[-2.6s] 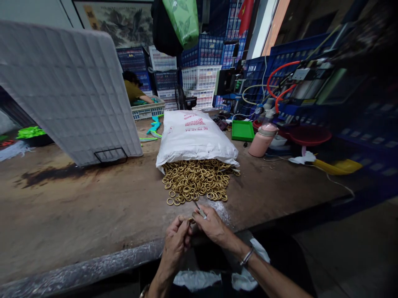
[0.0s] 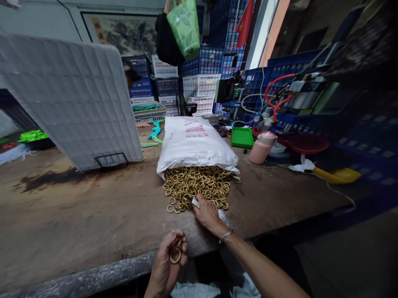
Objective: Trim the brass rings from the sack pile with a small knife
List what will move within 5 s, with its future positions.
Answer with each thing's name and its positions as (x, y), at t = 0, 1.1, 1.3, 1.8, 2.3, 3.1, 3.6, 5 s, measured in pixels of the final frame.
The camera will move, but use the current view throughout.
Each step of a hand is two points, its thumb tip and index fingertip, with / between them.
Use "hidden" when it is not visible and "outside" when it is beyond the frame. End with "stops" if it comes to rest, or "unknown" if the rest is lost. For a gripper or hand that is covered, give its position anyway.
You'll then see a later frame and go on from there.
small white-handled knife: (195, 202) (209, 207) (209, 206) (207, 211) (208, 209) (201, 219) (201, 210) (199, 217)
brass ring: (175, 257) hidden hidden hidden hidden hidden (185, 239) hidden
brass ring: (175, 252) hidden hidden hidden hidden hidden (185, 237) hidden
brass ring: hidden (199, 215) (198, 212) (199, 216) (201, 216) (197, 216) (189, 217) hidden
left hand: (177, 232)/(181, 233) (200, 213)/(197, 217) (201, 213)/(200, 219) (205, 220)/(207, 221) (203, 215)/(205, 224) (201, 215)/(199, 221) (188, 217)/(188, 223) (192, 218)/(191, 221)
right hand: (196, 204)/(196, 201) (199, 214)/(202, 217) (200, 211)/(203, 216) (201, 212)/(204, 218) (200, 211)/(204, 222) (209, 226)/(202, 222) (205, 215)/(202, 212) (200, 221)/(200, 221)

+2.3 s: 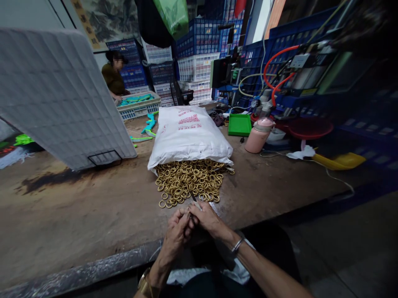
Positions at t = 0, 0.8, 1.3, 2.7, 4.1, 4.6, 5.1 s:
small white-handled knife: (197, 204) (191, 214) (192, 204) (189, 211) (190, 209) (187, 218) (185, 219)
brass ring: (188, 212) (184, 212) (174, 215) hidden hidden hidden hidden
brass ring: hidden hidden (190, 210) (187, 217) (181, 220) (178, 218) (177, 220)
left hand: (190, 212)/(192, 220) (187, 212)/(186, 218) (173, 216)/(174, 221) (180, 215)/(181, 216) (180, 220)/(180, 226) (176, 218)/(177, 221) (176, 218)/(176, 225)
right hand: (189, 207)/(193, 218) (199, 220)/(192, 217) (195, 209)/(194, 206) (190, 215)/(190, 215) (184, 213)/(185, 221) (189, 221)/(185, 223) (194, 226)/(187, 222)

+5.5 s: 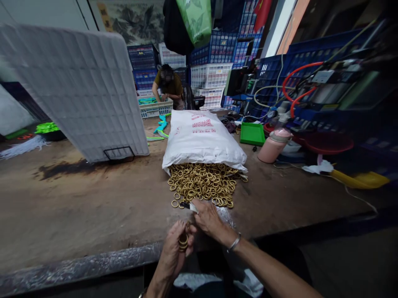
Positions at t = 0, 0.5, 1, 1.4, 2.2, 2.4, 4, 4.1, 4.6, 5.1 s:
small white-handled knife: (190, 207) (171, 196) (170, 197) (174, 210) (201, 220) (202, 220) (206, 220) (206, 220) (206, 216) (207, 220)
brass ring: (183, 247) (166, 248) (165, 248) hidden hidden hidden hidden hidden hidden hidden
brass ring: (183, 243) (167, 243) (166, 243) hidden hidden hidden hidden hidden hidden hidden
brass ring: (183, 239) (168, 238) (166, 239) hidden hidden hidden hidden hidden hidden hidden
brass ring: (185, 227) (169, 233) (166, 234) hidden hidden hidden hidden hidden hidden hidden
brass ring: hidden hidden hidden (173, 219) (193, 233) (195, 231) (197, 227) (197, 227) (197, 223) (197, 227)
left hand: (185, 221)/(188, 228) (168, 224)/(172, 226) (168, 220)/(170, 229) (172, 221)/(172, 220) (199, 233)/(198, 243) (199, 233)/(198, 240) (200, 227)/(200, 237) (200, 227)/(200, 236) (198, 223)/(198, 231) (197, 225)/(199, 232)
right hand: (199, 214)/(193, 210) (178, 197)/(177, 195) (177, 199)/(175, 193) (181, 215)/(177, 216) (194, 223)/(196, 237) (194, 223)/(197, 231) (198, 220)/(196, 228) (198, 220)/(197, 229) (198, 217)/(198, 224) (199, 218)/(200, 229)

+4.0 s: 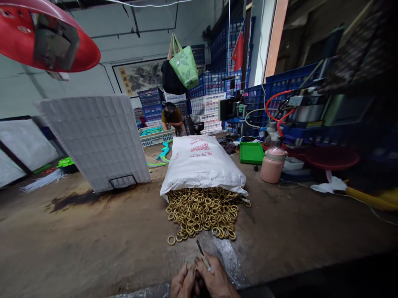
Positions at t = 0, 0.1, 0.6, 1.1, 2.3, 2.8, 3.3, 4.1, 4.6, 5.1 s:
small white-handled knife: (204, 257) (204, 257) (203, 251) (203, 256) (193, 273) (189, 251) (168, 244) (177, 247) (196, 253) (196, 255)
brass ring: hidden hidden hidden hidden hidden (174, 297) outside hidden hidden hidden
brass ring: (193, 267) (193, 266) (194, 261) (192, 266) (185, 271) (179, 275) (165, 285) hidden hidden hidden
brass ring: (171, 240) (171, 240) (171, 240) (171, 240) (171, 240) (171, 240) (172, 245) (175, 252) (187, 277) (185, 267)
left hand: (195, 265)/(198, 280) (195, 265)/(198, 279) (192, 260)/(196, 272) (190, 262)/(194, 272) (187, 266)/(187, 275) (178, 271)/(180, 287) (165, 270)/(169, 274) (163, 264)/(165, 264) (184, 277)/(192, 269) (185, 271)/(190, 272)
right hand: (194, 257)/(194, 268) (194, 257)/(195, 269) (194, 252)/(195, 262) (193, 253)/(195, 268) (205, 286)/(194, 275) (198, 262)/(192, 254) (176, 248)/(173, 240) (181, 255)/(177, 250) (195, 281)/(193, 269) (188, 259)/(192, 271)

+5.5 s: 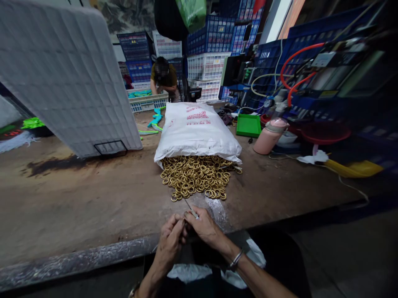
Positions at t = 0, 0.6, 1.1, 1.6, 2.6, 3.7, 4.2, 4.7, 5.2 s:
small white-handled knife: (193, 211) (190, 218) (185, 218) (206, 201) (216, 196) (198, 211) (194, 220) (192, 221) (208, 196)
brass ring: (184, 218) (183, 215) (178, 215) (202, 255) hidden hidden hidden hidden hidden
brass ring: hidden hidden hidden hidden (211, 197) (190, 216) (187, 218) (184, 221) (183, 225)
left hand: (186, 218)/(186, 226) (181, 215)/(182, 220) (181, 214)/(182, 221) (199, 252)/(198, 262) (202, 246)/(202, 252) (189, 218)/(191, 225) (187, 218)/(188, 221) (187, 222)/(187, 225) (182, 222)/(182, 225)
right hand: (186, 213)/(188, 221) (193, 222)/(189, 224) (193, 226)/(186, 220) (213, 206)/(208, 202) (213, 196)/(211, 194) (191, 212)/(193, 218) (201, 227)/(194, 225) (202, 227)/(195, 220) (211, 200)/(211, 196)

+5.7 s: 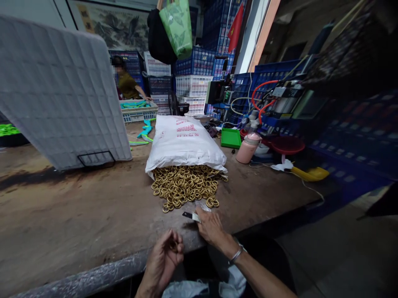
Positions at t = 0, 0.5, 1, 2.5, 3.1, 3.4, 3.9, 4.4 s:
small white-handled knife: (193, 216) (193, 212) (187, 218) (185, 217) (179, 226) (184, 219) (211, 201) (193, 205)
brass ring: hidden (182, 229) (178, 236) (175, 224) (171, 226) (175, 225) (174, 229) hidden
brass ring: hidden hidden hidden hidden hidden hidden (208, 204) (189, 209)
left hand: (173, 231)/(175, 237) (176, 231)/(179, 224) (173, 239)/(180, 232) (176, 223)/(177, 233) (173, 221)/(172, 227) (176, 224)/(175, 232) (176, 224)/(178, 223) (174, 218)/(174, 218)
right hand: (200, 221)/(196, 216) (182, 222)/(189, 225) (177, 227)/(184, 233) (178, 218)/(179, 224) (186, 234)/(179, 232) (191, 228)/(186, 223) (213, 204)/(212, 200) (193, 208)/(192, 213)

